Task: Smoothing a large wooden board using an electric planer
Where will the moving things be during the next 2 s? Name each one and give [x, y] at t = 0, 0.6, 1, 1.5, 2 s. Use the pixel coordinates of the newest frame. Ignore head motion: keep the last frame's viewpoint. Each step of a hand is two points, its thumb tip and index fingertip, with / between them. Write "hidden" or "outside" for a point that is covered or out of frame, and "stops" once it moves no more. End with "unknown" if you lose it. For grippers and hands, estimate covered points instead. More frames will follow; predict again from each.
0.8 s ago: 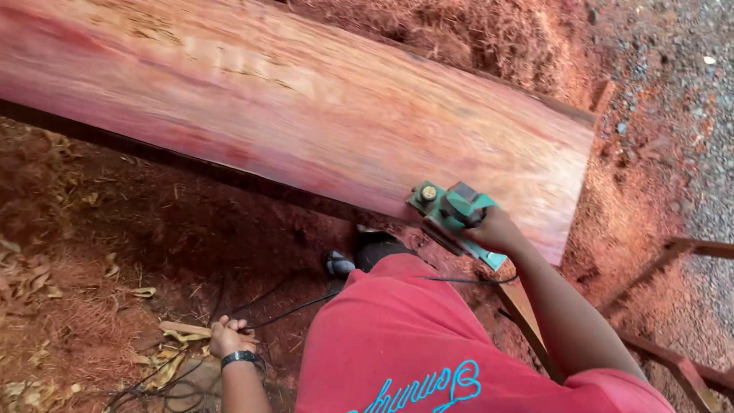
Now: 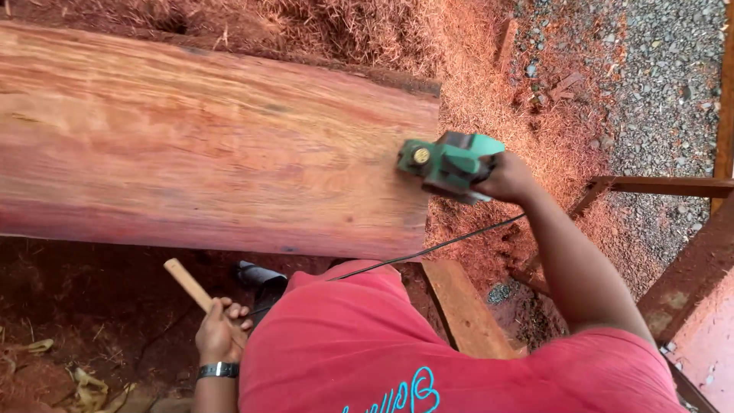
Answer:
green electric planer: [450, 166] [452, 135] [441, 133] [424, 129] [389, 122]
flat wooden stick: [198, 295] [232, 293] [229, 294] [220, 296] [203, 308]
left hand: [216, 296]/[227, 302] [249, 296]/[262, 298] [245, 296]/[257, 298] [238, 298]/[250, 298] [221, 307]/[232, 304]
right hand: [472, 185]/[477, 182] [471, 152]/[476, 142] [458, 149]/[464, 140] [442, 145]/[447, 138] [409, 137]/[417, 132]

